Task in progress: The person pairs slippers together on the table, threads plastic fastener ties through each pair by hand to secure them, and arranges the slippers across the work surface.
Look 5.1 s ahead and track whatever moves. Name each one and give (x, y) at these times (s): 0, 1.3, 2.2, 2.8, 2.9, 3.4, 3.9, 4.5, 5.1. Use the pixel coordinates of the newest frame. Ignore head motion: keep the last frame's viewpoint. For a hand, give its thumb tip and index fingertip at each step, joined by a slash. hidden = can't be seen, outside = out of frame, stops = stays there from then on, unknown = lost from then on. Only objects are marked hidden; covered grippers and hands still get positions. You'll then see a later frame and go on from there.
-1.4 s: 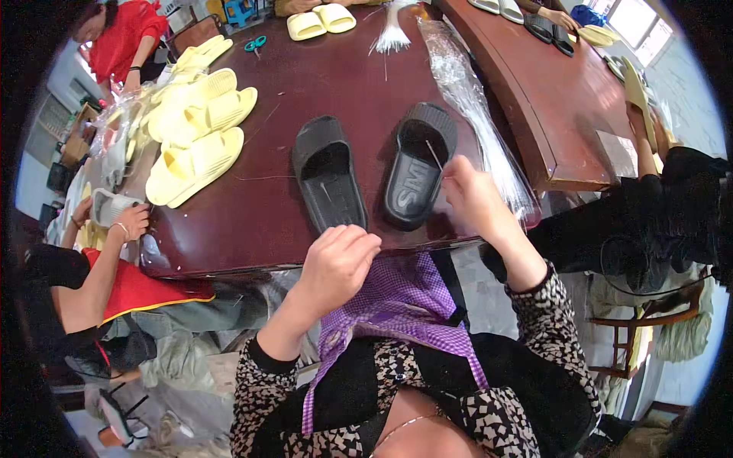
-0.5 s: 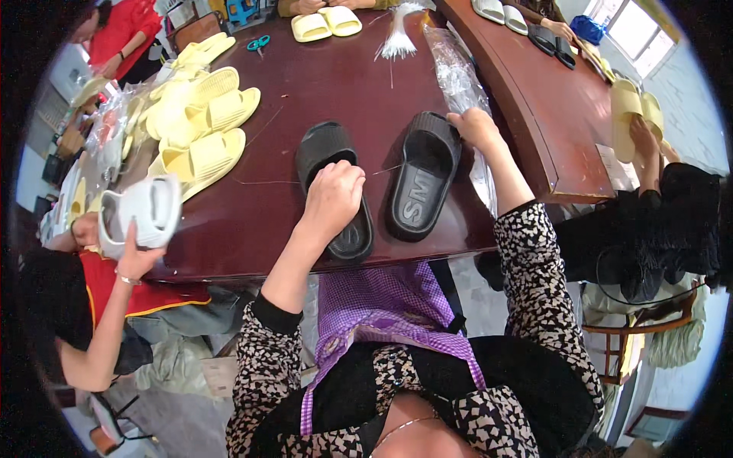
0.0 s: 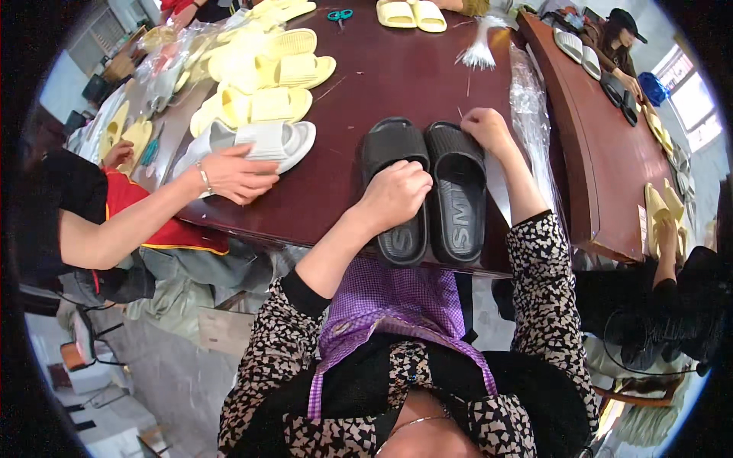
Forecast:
black slipper: (396, 190) (394, 213) (399, 219) (396, 219) (396, 220) (405, 223) (375, 207) (539, 153) (660, 206)
black slipper: (457, 190) (454, 210) (457, 219) (455, 219) (455, 217) (459, 213) (444, 205) (588, 172) (634, 185)
light grey slipper: (223, 155) (223, 155) (223, 155) (223, 155) (223, 155) (223, 155) (215, 166) (244, 155) (351, 141)
light grey slipper: (273, 147) (273, 147) (273, 147) (273, 147) (273, 147) (273, 147) (257, 158) (288, 152) (406, 162)
thin plastic fastener tie: (460, 114) (408, 97) (414, 121) (413, 122) (416, 121) (416, 122) (388, 132) hidden hidden
left hand: (424, 186)/(423, 185) (409, 119)/(409, 118) (405, 117)/(408, 119) (403, 119)/(406, 120) (407, 119)/(409, 121) (405, 125)/(407, 123) (195, 164)/(173, 164) (227, 159)/(208, 149) (329, 140)/(305, 117)
right hand: (461, 119)/(465, 119) (411, 107)/(407, 107) (421, 128)/(420, 127) (424, 129)/(422, 127) (422, 128)/(420, 125) (445, 121)/(442, 115) (413, 206)/(405, 178) (551, 138)/(553, 141) (560, 149)/(560, 129)

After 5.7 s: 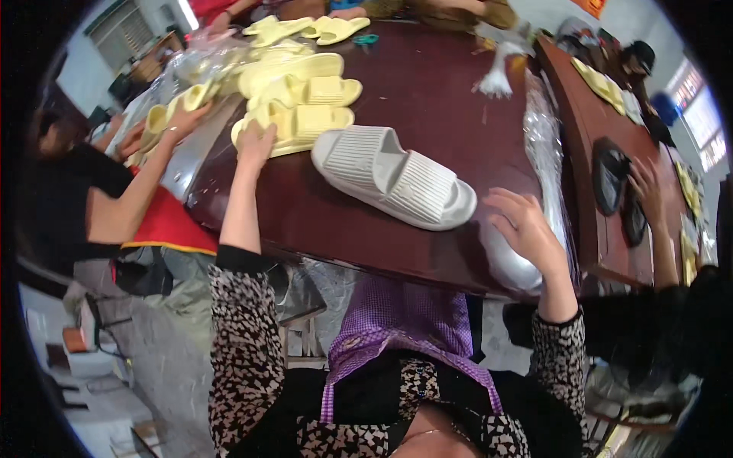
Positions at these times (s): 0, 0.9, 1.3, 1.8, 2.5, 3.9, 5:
light grey slipper: (369, 166) (364, 166) (368, 204) (403, 211) stops
light grey slipper: (426, 192) (452, 170) (533, 236) (460, 208) stops
yellow slipper: (273, 128) (382, 101) stops
yellow slipper: (321, 124) (428, 102) stops
left hand: (267, 127)/(258, 125) (305, 151)/(304, 139) (317, 142)/(320, 127) (427, 176)/(428, 146) (484, 279)/(496, 260) (528, 259)/(536, 246) (531, 264)/(543, 256)
right hand: (499, 220)/(493, 199) (506, 163)/(510, 141) (551, 153)/(544, 139) (546, 195)/(543, 180) (565, 245)/(567, 236) (549, 216)/(549, 206) (550, 201)/(542, 188)

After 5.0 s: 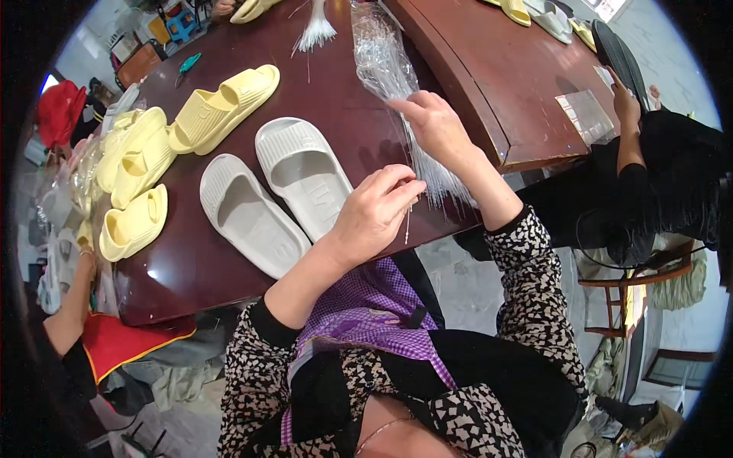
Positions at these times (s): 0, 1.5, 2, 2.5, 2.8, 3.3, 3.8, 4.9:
light grey slipper: (252, 218) (252, 218) (252, 218) (246, 222) (249, 219) (250, 219) (249, 220) (271, 238)
light grey slipper: (307, 177) (307, 177) (307, 177) (309, 188) (307, 187) (312, 187) (316, 197) (309, 206)
thin plastic fastener tie: (409, 218) (384, 190) (342, 260) (293, 194) (280, 194) hidden hidden (241, 130)
left hand: (412, 201)/(421, 186) (359, 216)/(360, 209) (324, 283)/(320, 278) (280, 210)/(276, 210) (275, 198)/(272, 197) (272, 198)/(267, 196) (269, 197)/(267, 192) (245, 146)/(249, 143)
right hand: (413, 117)/(396, 109) (411, 117)/(405, 122) (369, 202)/(377, 200) (321, 163)/(334, 158) (312, 106)/(327, 109) (253, 119)/(256, 115) (220, 166)/(222, 164) (246, 129)/(244, 130)

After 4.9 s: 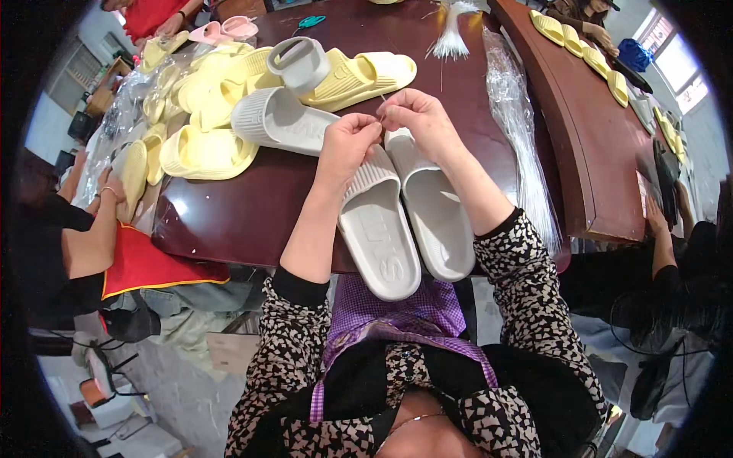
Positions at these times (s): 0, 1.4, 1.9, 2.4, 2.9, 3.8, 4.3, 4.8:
light grey slipper: (376, 223) (380, 219) (371, 221) (384, 213) (555, 161) (629, 177) (668, 190) (668, 190)
light grey slipper: (435, 208) (438, 211) (433, 214) (444, 194) (598, 148) hidden hidden hidden
pale grey slipper: (289, 123) (289, 123) (289, 123) (305, 129) (332, 113) (597, 212) (569, 134) (575, 121)
pale grey slipper: (299, 63) (299, 63) (299, 63) (305, 64) (366, 48) (610, 118) (620, 151) (633, 167)
thin plastic fastener tie: (383, 109) (379, 121) (376, 128) (378, 136) hidden hidden hidden hidden
left hand: (380, 126)/(383, 125) (373, 120)/(377, 122) (373, 133)/(377, 132) (281, 89)/(294, 75) (294, 61)/(302, 56) (628, 175)/(636, 173) (478, 77)/(474, 64) (319, 77)/(302, 78)
right hand: (387, 110)/(384, 110) (386, 123)/(386, 123) (384, 124)/(382, 126) (394, 194)/(393, 168) (558, 123)/(558, 107) (633, 143)/(628, 123) (620, 153)/(623, 139) (592, 133)/(588, 122)

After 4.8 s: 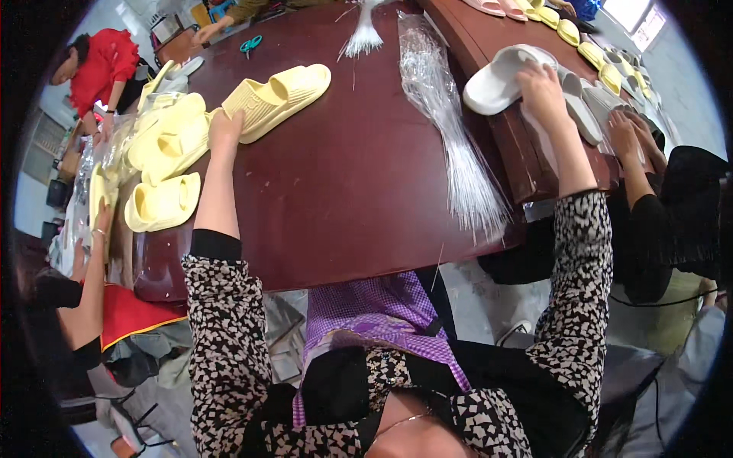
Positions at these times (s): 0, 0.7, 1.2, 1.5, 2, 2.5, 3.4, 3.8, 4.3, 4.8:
yellow slipper: (252, 109) (283, 186) (263, 173) (253, 201) (291, 199) (291, 199) (291, 199) (291, 199) (286, 204) (288, 205)
yellow slipper: (295, 89) (345, 204) (369, 175) (433, 182) (366, 194) (366, 194) (366, 194) (366, 194) (366, 194) (373, 191)
thin plastic fastener tie: hidden hidden (430, 269) (430, 269) (430, 269) (435, 281) (397, 274) (339, 255) (318, 199) (323, 194)
left hand: (241, 110)/(228, 115) (236, 181)/(236, 167) (205, 193)/(202, 180) (190, 186)/(192, 171) (299, 200)/(303, 174) (339, 218)/(348, 201) (352, 285)/(355, 278) (316, 253)/(313, 250) (314, 201)/(313, 199) (315, 199)/(311, 197)
right hand: (527, 87)/(520, 77) (409, 174)/(402, 155) (416, 158)/(408, 143) (451, 101)/(435, 96) (469, 200)/(456, 192) (449, 265)/(446, 261) (488, 208)/(479, 199) (384, 193)/(382, 191) (372, 145)/(371, 142) (340, 123)/(357, 124)

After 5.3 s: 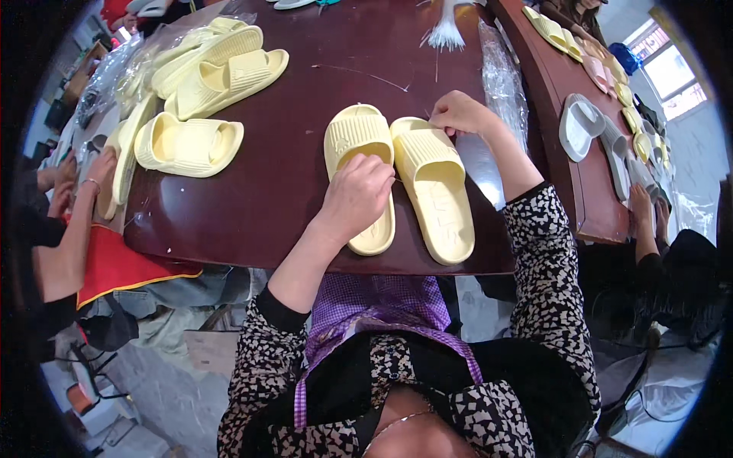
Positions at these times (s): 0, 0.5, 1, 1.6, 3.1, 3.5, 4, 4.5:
yellow slipper: (361, 179) (363, 181) (367, 186) (373, 210) (365, 207) (359, 202) (538, 128) (574, 111)
yellow slipper: (434, 188) (433, 192) (434, 191) (435, 198) (430, 195) (429, 185) (603, 129) (617, 160)
nested pair of yellow slippers: (189, 144) (189, 144) (189, 144) (189, 144) (189, 144) (185, 152) (295, 157) (373, 164)
thin plastic fastener tie: (399, 180) (391, 144) (382, 103) (394, 109) (372, 116) hidden hidden hidden
left hand: (390, 182)/(389, 177) (392, 183)/(388, 179) (368, 133)/(368, 116) (382, 114)/(384, 114) (296, 112)/(291, 102) (196, 145)/(193, 146) (282, 164)/(283, 155) (360, 174)/(355, 156)
right hand: (430, 120)/(438, 126) (360, 101)/(355, 99) (388, 88)/(386, 84) (399, 115)/(398, 112) (432, 150)/(425, 134) (398, 175)/(399, 165) (592, 93)/(589, 86) (504, 145)/(497, 127)

